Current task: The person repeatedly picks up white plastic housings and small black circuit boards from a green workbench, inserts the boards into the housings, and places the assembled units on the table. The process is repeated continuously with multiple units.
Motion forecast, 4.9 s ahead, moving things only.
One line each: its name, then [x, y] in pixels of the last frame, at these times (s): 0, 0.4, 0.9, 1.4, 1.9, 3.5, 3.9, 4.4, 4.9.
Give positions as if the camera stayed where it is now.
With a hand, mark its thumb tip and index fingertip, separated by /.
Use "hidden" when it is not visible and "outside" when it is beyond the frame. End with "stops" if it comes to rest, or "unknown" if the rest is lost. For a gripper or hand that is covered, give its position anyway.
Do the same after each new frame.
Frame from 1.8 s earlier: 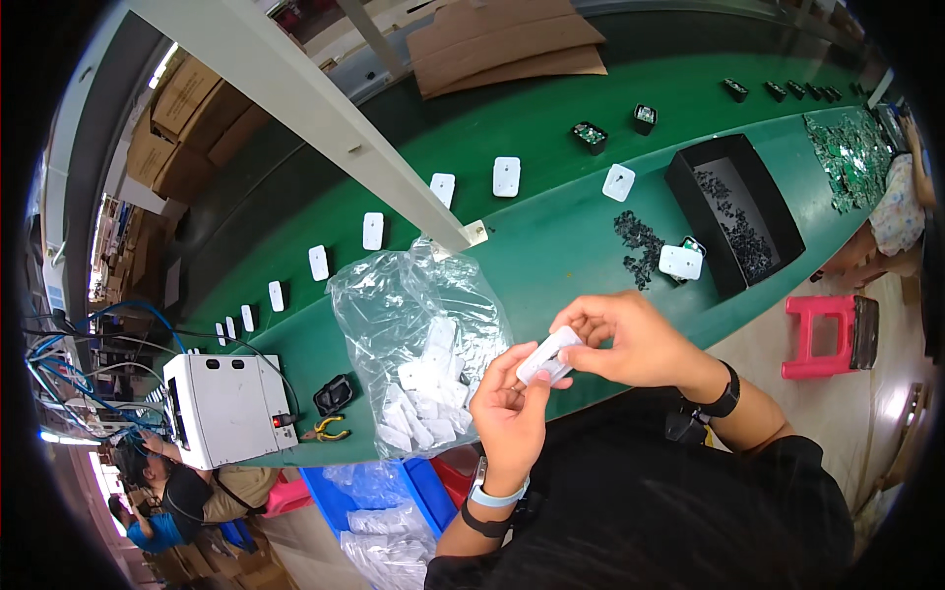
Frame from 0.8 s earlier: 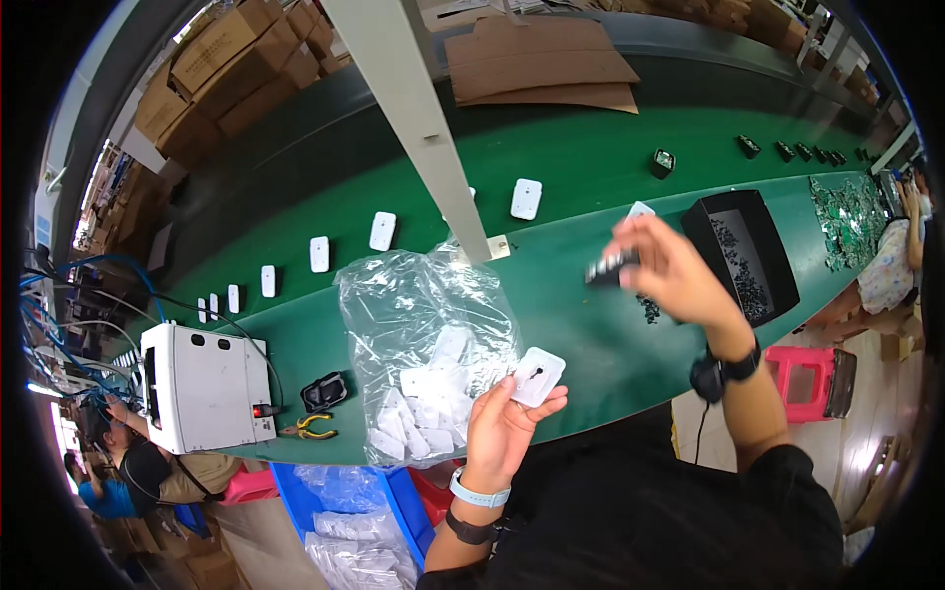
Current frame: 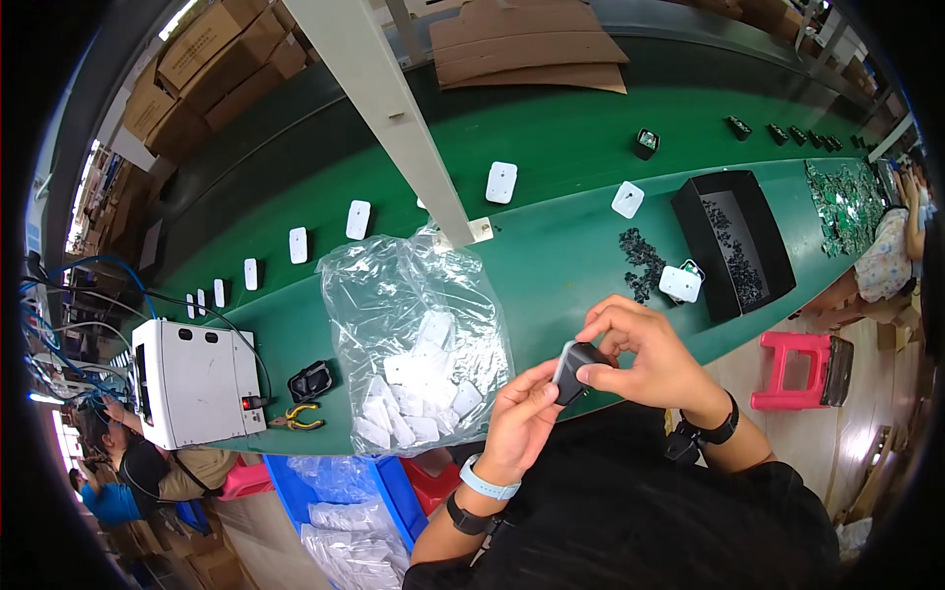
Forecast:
white plastic cover: [563, 364] [563, 362] [560, 214] [542, 170] stops
black housing with circuit board: [583, 370] [583, 362] [574, 220] hidden hidden hidden hidden hidden hidden
white plastic cover: hidden hidden hidden hidden hidden [525, 372] [562, 365] [569, 371] [569, 382]
left hand: [550, 387]/[561, 358] [568, 396]/[560, 363] [537, 367]/[517, 342] [457, 379]/[448, 344] [441, 337]/[427, 330] [531, 366]/[541, 355] [572, 370]/[565, 334] [566, 390]/[577, 353] [568, 388]/[574, 367]
right hand: [585, 374]/[590, 342] [588, 371]/[592, 343] [569, 215]/[576, 194] [568, 156]/[576, 139] [666, 248]/[667, 246] [640, 250]/[632, 249] [612, 348]/[611, 341] [603, 372]/[604, 362] [600, 388]/[599, 356]

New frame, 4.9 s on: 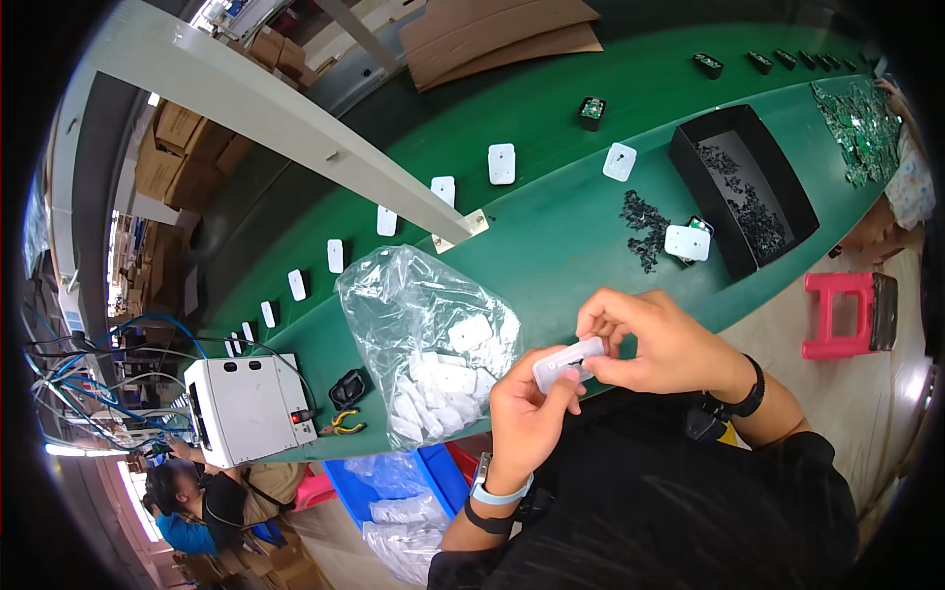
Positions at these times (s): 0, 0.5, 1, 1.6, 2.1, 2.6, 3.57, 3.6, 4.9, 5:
white plastic cover: [569, 364] [510, 357] [507, 353] [531, 352] [535, 344] [533, 352] [511, 148] [504, 155] stops
black housing with circuit board: [591, 112] [584, 112] [588, 222] [572, 356] [567, 348] [556, 351] hidden hidden hidden hidden
left hand: [569, 371]/[574, 349] [507, 363]/[514, 349] [490, 352]/[524, 334] [526, 352]/[551, 323] [555, 357]/[563, 327] [562, 371]/[562, 341] [484, 349]/[480, 319] [482, 350]/[478, 322] [545, 355]/[514, 321] [551, 354]/[513, 323]
right hand: [595, 369]/[590, 337] [578, 138]/[582, 112] [591, 256]/[583, 200] [593, 362]/[567, 321] [576, 356]/[581, 322] [578, 365]/[570, 334] [554, 134]/[557, 118] [554, 130]/[560, 117] [632, 256]/[634, 254] [602, 321]/[604, 314]

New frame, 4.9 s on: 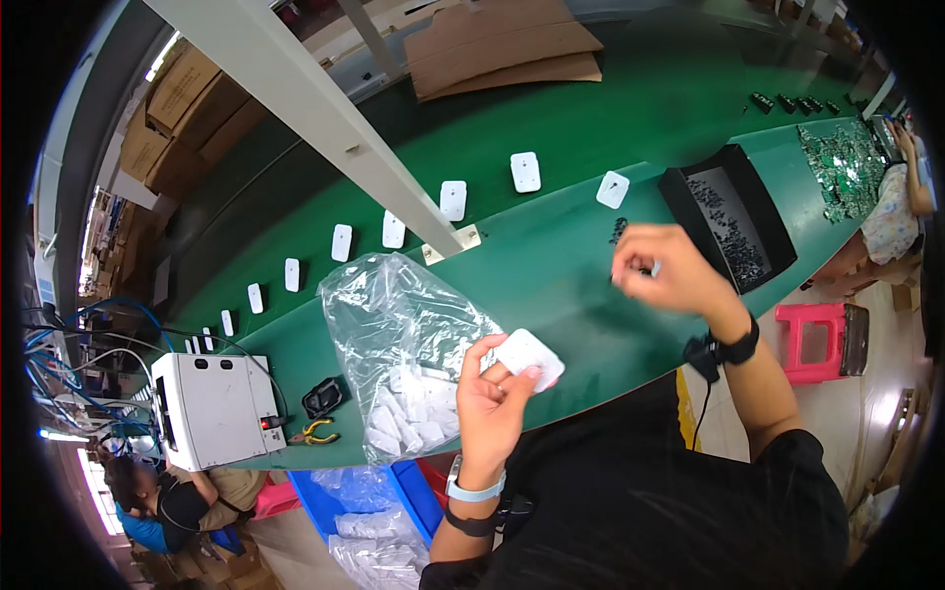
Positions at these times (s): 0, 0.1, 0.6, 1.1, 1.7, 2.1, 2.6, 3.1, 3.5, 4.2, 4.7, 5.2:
white plastic cover: [529, 360] [533, 364] [533, 361] [531, 359] [527, 366] [530, 366] [498, 390] [454, 397] [473, 373] [549, 359] [553, 361] [544, 343]
black housing with circuit board: [681, 104] [681, 104] [681, 104] [681, 104] [681, 104] [681, 104] [663, 106] [652, 107] [618, 146] [572, 363] [568, 363] [563, 334]
left hand: [534, 372]/[504, 338] [541, 370]/[505, 339] [541, 376]/[504, 341] [543, 377]/[513, 361] [529, 375]/[501, 368] [528, 377]/[512, 355] [499, 392]/[493, 380] [459, 398]/[460, 384] [472, 381]/[475, 360] [537, 378]/[542, 346] [544, 382]/[546, 352] [548, 363]/[521, 331]
right hand: [623, 279]/[625, 277] [595, 339]/[598, 332] [568, 370]/[574, 363] [554, 365]/[564, 358] [545, 366]/[553, 342] [543, 374]/[542, 351] [620, 112]/[622, 102] [649, 122]/[652, 109] [621, 137]/[611, 135] [573, 369]/[577, 340] [573, 373]/[571, 343] [542, 352]/[558, 318]

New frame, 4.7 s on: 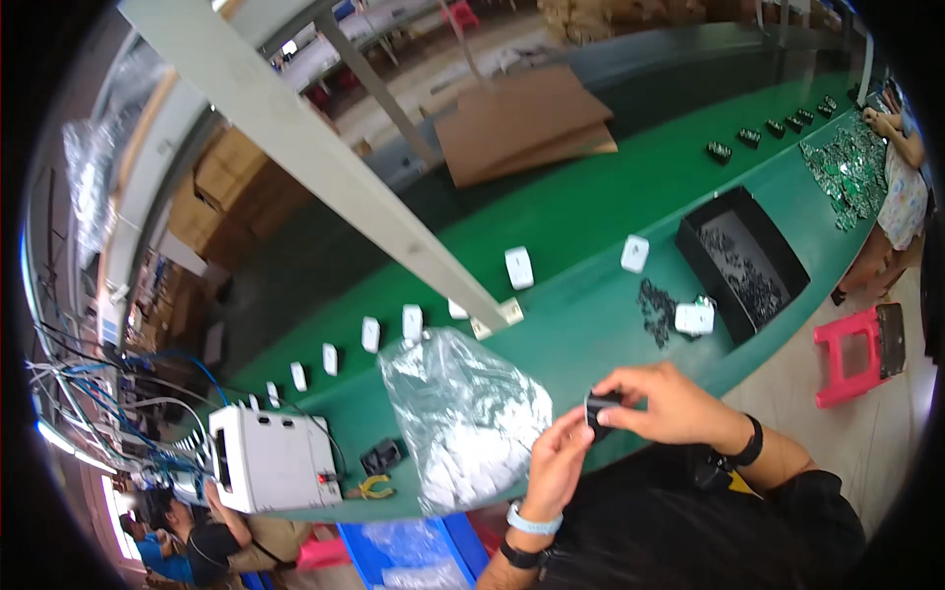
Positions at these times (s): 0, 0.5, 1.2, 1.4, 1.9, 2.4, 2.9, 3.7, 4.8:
white plastic cover: [589, 412] [593, 399] [584, 411] [582, 395] [561, 248] [554, 242] [548, 254] stops
black housing with circuit board: [602, 412] [598, 388] [582, 392] [582, 378] hidden hidden hidden hidden hidden
left hand: [584, 432]/[585, 406] [586, 415]/[561, 389] [557, 422]/[552, 409] [565, 419]/[559, 403] [522, 437]/[521, 414] [513, 451]/[506, 430] [498, 436]/[495, 412] [546, 441]/[544, 423] [545, 435]/[539, 419]
right hand: [605, 420]/[603, 394] [580, 405]/[593, 374] [577, 423]/[585, 390] [578, 402]/[583, 374] [562, 253]/[555, 234] [570, 258]/[568, 243] [674, 388]/[676, 382] [666, 325]/[665, 322] [658, 315]/[661, 310]

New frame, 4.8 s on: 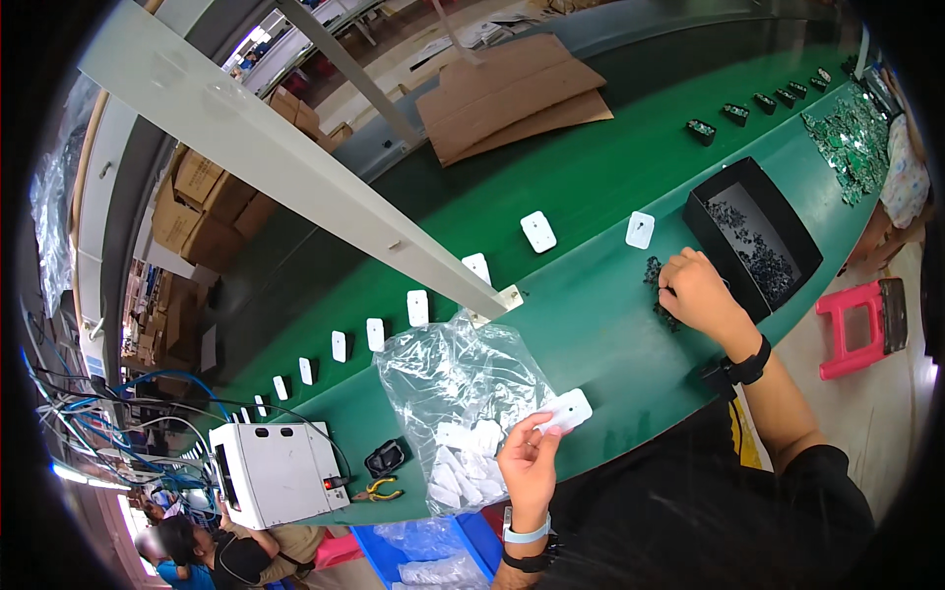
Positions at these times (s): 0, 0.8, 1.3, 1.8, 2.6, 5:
white plastic cover: [563, 413] [595, 386] [599, 389] [604, 405] [608, 409] [597, 417]
black housing with circuit board: [700, 131] [700, 131] [700, 131] [700, 131] [700, 131] [637, 418]
left hand: [555, 430]/[547, 414] [599, 405]/[598, 388] [602, 407]/[599, 393] [611, 419]/[578, 384] [616, 420]/[595, 386] [577, 422]/[593, 396]
right hand: [667, 295]/[671, 290] [620, 404]/[624, 394] [622, 402]/[626, 398] [634, 401]/[641, 397] [637, 416]/[641, 405] [627, 442]/[632, 412]

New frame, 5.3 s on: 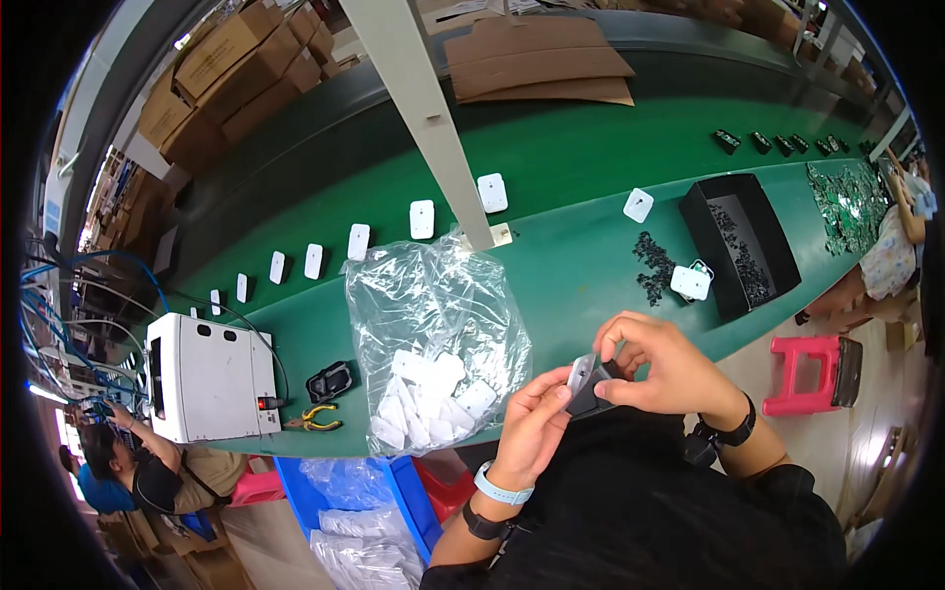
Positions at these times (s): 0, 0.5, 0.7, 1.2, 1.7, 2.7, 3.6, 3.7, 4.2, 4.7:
white plastic cover: [579, 376] [586, 383] [585, 375] [550, 339] [557, 364] [572, 368] [536, 354] [533, 354] [533, 358] [543, 361]
black housing with circuit board: [594, 392] [601, 391] [600, 382] [551, 310] [538, 334] [593, 348] [609, 337] stops
left hand: [560, 392]/[574, 368] [577, 400]/[587, 376] [577, 399]/[582, 372] [557, 357]/[528, 327] [536, 380]/[522, 352] [563, 386]/[552, 349] [533, 361]/[548, 343] [531, 361]/[545, 343] [529, 365]/[545, 347] [540, 368]/[556, 350]
right hand: [601, 392]/[613, 362] [601, 388]/[607, 364] [600, 385]/[606, 359] [559, 351]/[565, 310] [568, 378]/[566, 327] [582, 386]/[576, 337] [617, 366]/[622, 325] [616, 364]/[621, 329] [609, 347]/[602, 328] [609, 335]/[605, 331]

